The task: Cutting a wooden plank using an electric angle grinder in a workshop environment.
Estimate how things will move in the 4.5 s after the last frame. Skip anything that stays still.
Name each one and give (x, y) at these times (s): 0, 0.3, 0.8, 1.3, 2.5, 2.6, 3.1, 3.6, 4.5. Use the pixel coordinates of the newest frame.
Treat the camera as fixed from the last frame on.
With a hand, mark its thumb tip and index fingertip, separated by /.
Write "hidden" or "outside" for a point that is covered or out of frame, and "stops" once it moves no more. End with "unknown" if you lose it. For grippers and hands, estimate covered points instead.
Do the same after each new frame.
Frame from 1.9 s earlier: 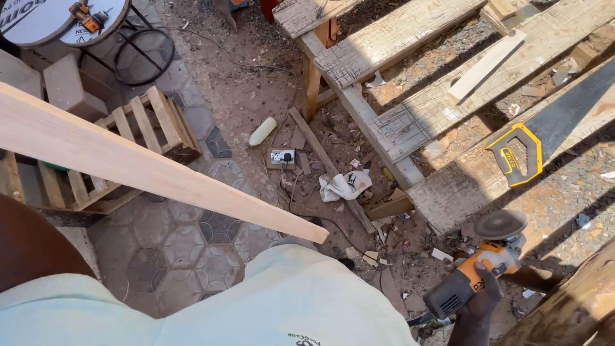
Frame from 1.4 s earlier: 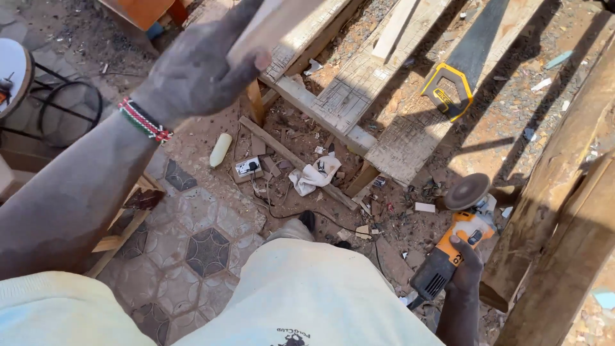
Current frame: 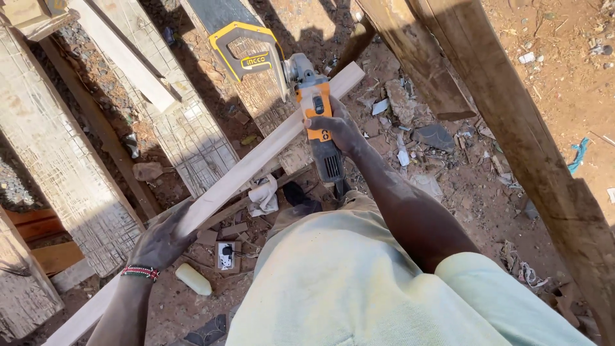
long pale wooden plank: (200, 211) (200, 216) (147, 253) (185, 220) (232, 174) (229, 177) (231, 178) (230, 186) (223, 202)
orange and black angle grinder: (318, 120) (307, 111) (308, 110) (317, 94) (432, 86) (430, 81) (421, 71) (443, 94) (431, 102)
left hand: (197, 235)/(191, 201) (197, 234)/(195, 202) (215, 217)/(201, 184) (307, 128)/(297, 103) (337, 119)/(320, 107) (336, 120)/(319, 108) (342, 114)/(327, 100) (344, 118)/(329, 98) (341, 138)/(330, 118)
right hand: (304, 120)/(308, 107) (291, 119)/(294, 101) (294, 116)/(299, 100) (307, 97)/(301, 84) (416, 82)/(416, 86) (416, 76)/(413, 84) (409, 62)/(403, 72) (430, 94)/(427, 95) (402, 106)/(413, 101)

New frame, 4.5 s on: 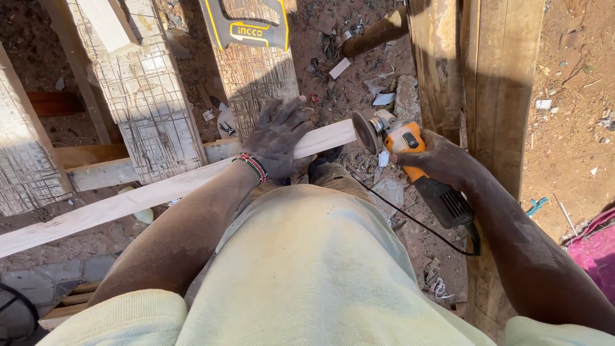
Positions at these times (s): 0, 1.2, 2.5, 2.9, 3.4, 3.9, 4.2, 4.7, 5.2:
orange and black angle grinder: (418, 163) (412, 174) (412, 170) (410, 176) (412, 183) (410, 157) (413, 165) (416, 176) (413, 185)
right hand: (388, 157)/(403, 149) (387, 174)/(407, 159) (395, 166)/(410, 150) (393, 173)/(411, 159) (394, 179)/(413, 167) (393, 154)/(410, 142) (394, 161)/(414, 150) (395, 175)/(415, 163) (393, 185)/(413, 173)

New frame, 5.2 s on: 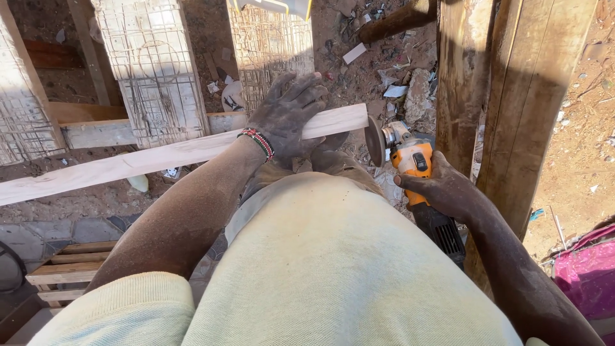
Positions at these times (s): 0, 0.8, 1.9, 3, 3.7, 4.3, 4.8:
orange and black angle grinder: (421, 181) (422, 149) (429, 180) (422, 184) (424, 181) (425, 165) (426, 169)
right hand: (401, 178)/(422, 169) (404, 144)/(426, 131) (412, 175)/(430, 164) (402, 180)/(426, 173) (411, 175)/(430, 168) (407, 159)/(427, 150) (411, 164)/(430, 155)

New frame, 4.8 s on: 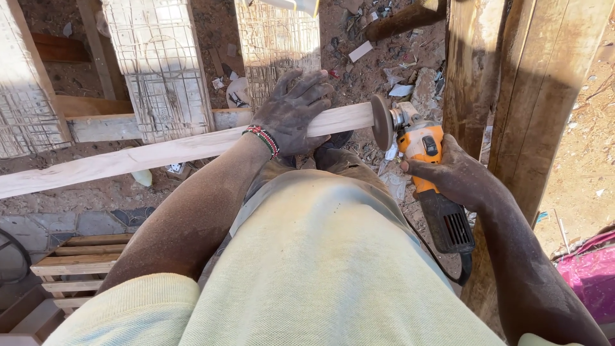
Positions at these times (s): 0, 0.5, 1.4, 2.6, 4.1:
long pale wooden plank: (167, 153) (167, 154) (166, 152) (201, 159) (199, 154)
orange and black angle grinder: (430, 169) (430, 181) (434, 178) (406, 181) (399, 163)
left hand: (327, 137)/(327, 107) (328, 137)/(325, 108) (331, 139)/(331, 104) (315, 139)/(322, 106) (314, 137)/(322, 106)
right hand: (415, 163)/(434, 155) (409, 176)/(430, 168) (411, 174)/(429, 167) (405, 173)/(408, 153) (386, 160)/(401, 133)

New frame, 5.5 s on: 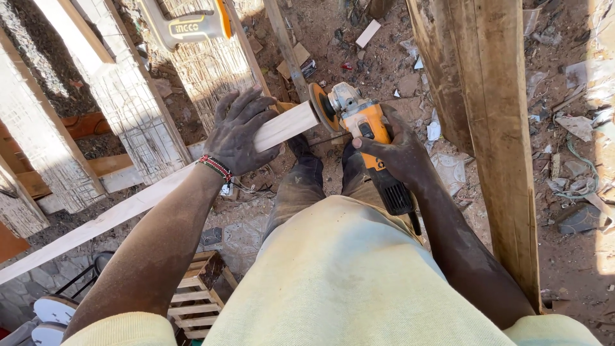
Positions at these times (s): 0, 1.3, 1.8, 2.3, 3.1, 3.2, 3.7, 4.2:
orange and black angle grinder: (372, 142) (370, 142) (373, 141) (368, 142) (385, 136) (384, 137) (369, 139) (374, 138)
right hand: (351, 140)/(375, 103) (350, 136)/(367, 103) (351, 136)/(370, 103) (359, 133)/(365, 115) (368, 134)/(373, 122) (367, 132)/(373, 122) (353, 134)/(357, 129) (355, 129)/(362, 124)

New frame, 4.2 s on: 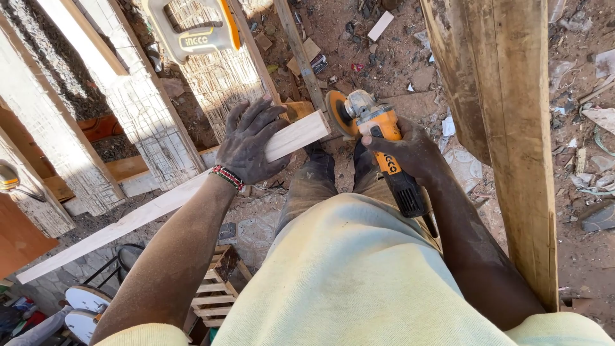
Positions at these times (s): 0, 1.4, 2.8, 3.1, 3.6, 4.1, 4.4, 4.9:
right hand: (367, 137)/(374, 131) (368, 149)/(374, 139) (369, 149)/(372, 141) (371, 148)/(376, 138) (366, 139)/(371, 129) (363, 136)/(368, 126) (366, 139)/(372, 127) (372, 153)/(374, 140)

